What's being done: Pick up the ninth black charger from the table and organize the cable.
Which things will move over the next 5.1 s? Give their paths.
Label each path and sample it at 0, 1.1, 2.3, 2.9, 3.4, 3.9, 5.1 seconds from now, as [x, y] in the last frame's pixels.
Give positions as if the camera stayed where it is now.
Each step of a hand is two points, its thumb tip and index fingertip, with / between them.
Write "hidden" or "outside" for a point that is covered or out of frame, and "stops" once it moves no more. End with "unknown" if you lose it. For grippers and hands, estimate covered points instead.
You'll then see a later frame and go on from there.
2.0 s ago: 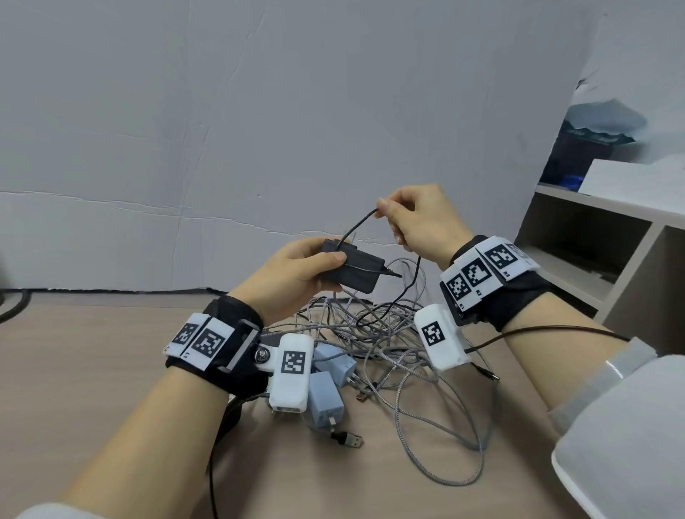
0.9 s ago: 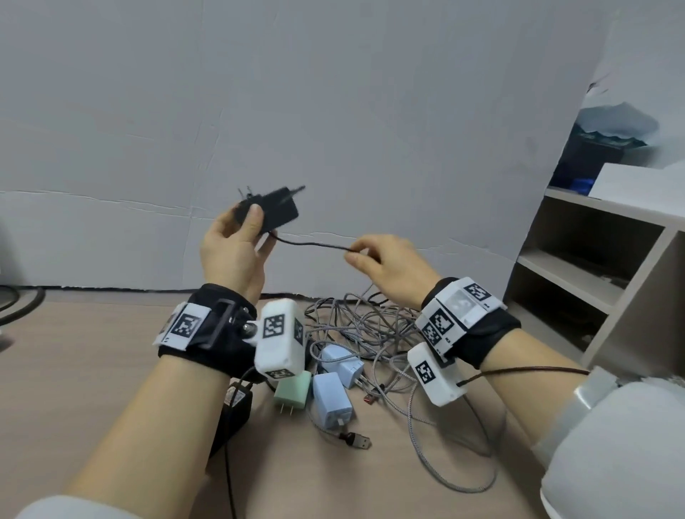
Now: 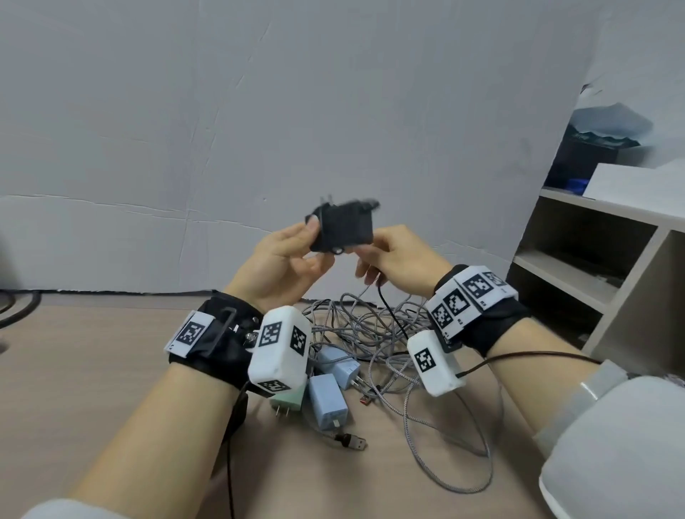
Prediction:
black charger with cable: [342, 226] [317, 251] [322, 231] [310, 240] [357, 266] [336, 235] [347, 250]
left hand: [321, 222]/[338, 222] [320, 249]/[313, 225] [302, 224]/[298, 226] [297, 231]/[292, 215] [332, 251]/[348, 244] [313, 230]/[318, 230] [342, 250]/[335, 253]
right hand: [357, 246]/[348, 259] [340, 269]/[344, 279] [334, 311]/[321, 288] [355, 219]/[356, 224] [370, 224]/[374, 234] [339, 300]/[334, 286] [356, 222]/[364, 239]

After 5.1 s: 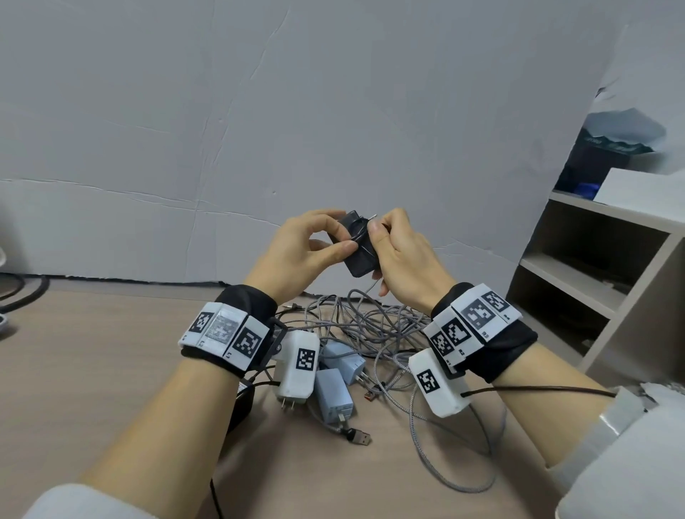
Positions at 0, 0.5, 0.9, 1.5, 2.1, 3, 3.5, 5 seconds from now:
black charger with cable: [360, 245] [359, 251] [359, 245] [361, 262] [368, 269] [377, 277] [361, 259] [401, 299]
left hand: [354, 246]/[347, 248] [351, 262]/[345, 257] [349, 244]/[351, 242] [352, 252]/[351, 255] [359, 258]/[355, 257] [373, 260]/[369, 259] [372, 254]/[350, 249] [389, 294]/[400, 266]
right hand: [370, 218]/[377, 235] [352, 231]/[376, 240] [367, 227]/[380, 244] [368, 216]/[366, 223] [368, 232]/[370, 232] [386, 246]/[380, 240] [357, 261]/[383, 260] [417, 241]/[414, 248]

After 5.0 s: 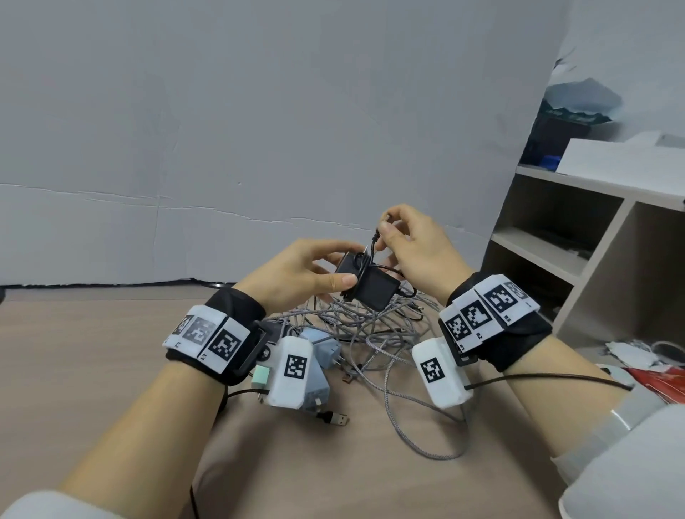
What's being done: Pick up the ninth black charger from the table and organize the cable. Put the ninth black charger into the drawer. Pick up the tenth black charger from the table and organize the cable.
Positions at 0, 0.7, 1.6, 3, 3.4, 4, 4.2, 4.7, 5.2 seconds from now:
black charger with cable: [368, 280] [456, 311] outside hidden hidden hidden hidden hidden hidden
tangled gray cables with blue and green chargers: [356, 344] [356, 344] [356, 344] [356, 344] [356, 344] [356, 344] [356, 344] [293, 344] [298, 337]
left hand: [355, 276]/[366, 248] [421, 311]/[436, 269] outside outside outside [345, 285]/[303, 300] [300, 312]/[291, 315] [276, 264]/[268, 272] [318, 276]/[310, 272]
right hand: [381, 222]/[378, 228] [451, 282]/[433, 285] outside outside outside [374, 318]/[397, 273] [335, 329]/[352, 264] [295, 328]/[321, 324] [312, 319]/[313, 310]

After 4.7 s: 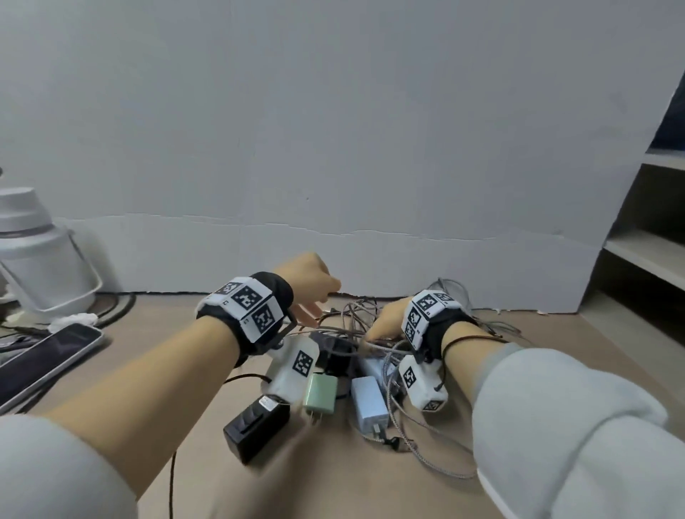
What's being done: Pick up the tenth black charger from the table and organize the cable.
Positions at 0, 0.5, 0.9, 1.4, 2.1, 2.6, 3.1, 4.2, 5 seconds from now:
black charger with cable: [337, 353] [337, 353] [338, 374] [313, 390] [331, 272] [350, 270] [425, 189] [445, 197] [476, 174]
black charger with white label: [257, 428] [257, 428] [257, 428] [248, 432] [272, 371] [308, 388] [435, 414] [404, 402] [459, 407]
tangled gray cables with blue and green chargers: [364, 350] [367, 345] [382, 258] [361, 245] [373, 74] [406, 53] [372, 135] [359, 252] [357, 302]
left hand: [337, 284]/[330, 291] [378, 299]/[372, 292] [381, 242]/[401, 216] [351, 220]/[347, 211] outside outside [356, 83]/[354, 77] [336, 211]/[342, 198] [347, 283]/[341, 280]
right hand: [357, 347]/[384, 344] [373, 341]/[374, 332] [367, 219]/[371, 210] [362, 192]/[368, 152] [449, 250]/[445, 246] [331, 314]/[317, 273] [406, 184]/[411, 174] [429, 194]/[433, 170] [461, 163]/[471, 132]

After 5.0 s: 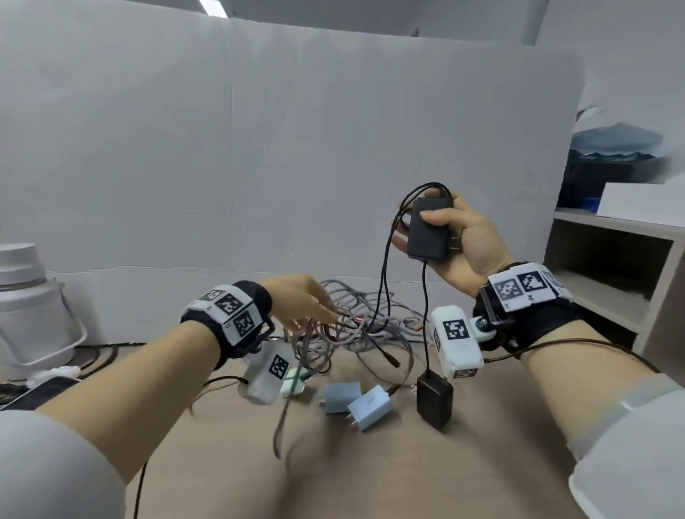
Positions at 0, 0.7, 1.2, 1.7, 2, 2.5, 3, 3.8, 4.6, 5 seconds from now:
black charger with cable: [430, 228] [445, 257] [465, 285] [412, 261] [401, 270] [331, 204] [352, 132] [354, 161] [362, 231] [337, 248]
black charger with white label: [433, 399] [409, 438] [414, 443] [425, 460] [439, 464] [433, 360] [383, 373] stops
tangled gray cables with blue and green chargers: [342, 337] [356, 364] [343, 368] [349, 380] stops
left hand: [335, 318]/[329, 317] [333, 278]/[340, 290] [330, 360]/[324, 373] [362, 283]/[377, 250] [399, 272]/[394, 260] [336, 208]/[326, 207] [353, 140]/[360, 143] [349, 157]/[354, 166] [357, 233]/[367, 235] [334, 248]/[340, 251]
right hand: [419, 220]/[424, 199] [430, 247]/[435, 232] [450, 274]/[454, 250] [400, 259]/[396, 230] [401, 236]/[385, 234] [444, 213]/[438, 213] [412, 292]/[385, 298] [397, 297]/[403, 309] [376, 327]/[366, 316] [386, 305]/[402, 327]

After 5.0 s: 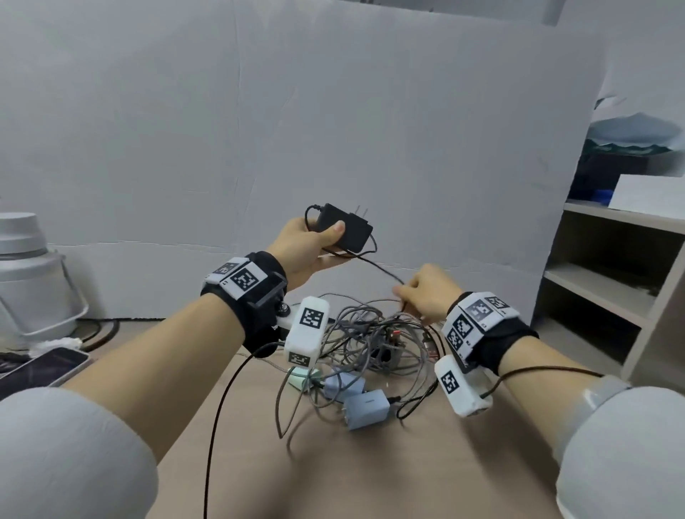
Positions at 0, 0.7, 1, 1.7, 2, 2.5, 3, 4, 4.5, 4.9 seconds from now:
black charger with cable: [344, 229] [385, 240] [411, 222] [374, 231] [383, 250] [377, 227] [373, 265] [406, 221] [370, 176] [333, 161]
left hand: [342, 229]/[347, 233] [378, 239]/[398, 247] [403, 217]/[421, 226] [373, 227]/[373, 237] [381, 245]/[380, 255] [378, 222]/[364, 226] [390, 253]/[371, 258] [429, 246]/[429, 222] [372, 163]/[377, 175] [329, 143]/[339, 157]
right hand: [390, 289]/[406, 312] [417, 201]/[413, 212] [436, 189]/[434, 182] [418, 301]/[416, 310] [430, 271]/[430, 286] [479, 236]/[476, 248] [501, 277]/[505, 286] [397, 234]/[405, 229] [415, 217]/[423, 216] [430, 241]/[430, 245]

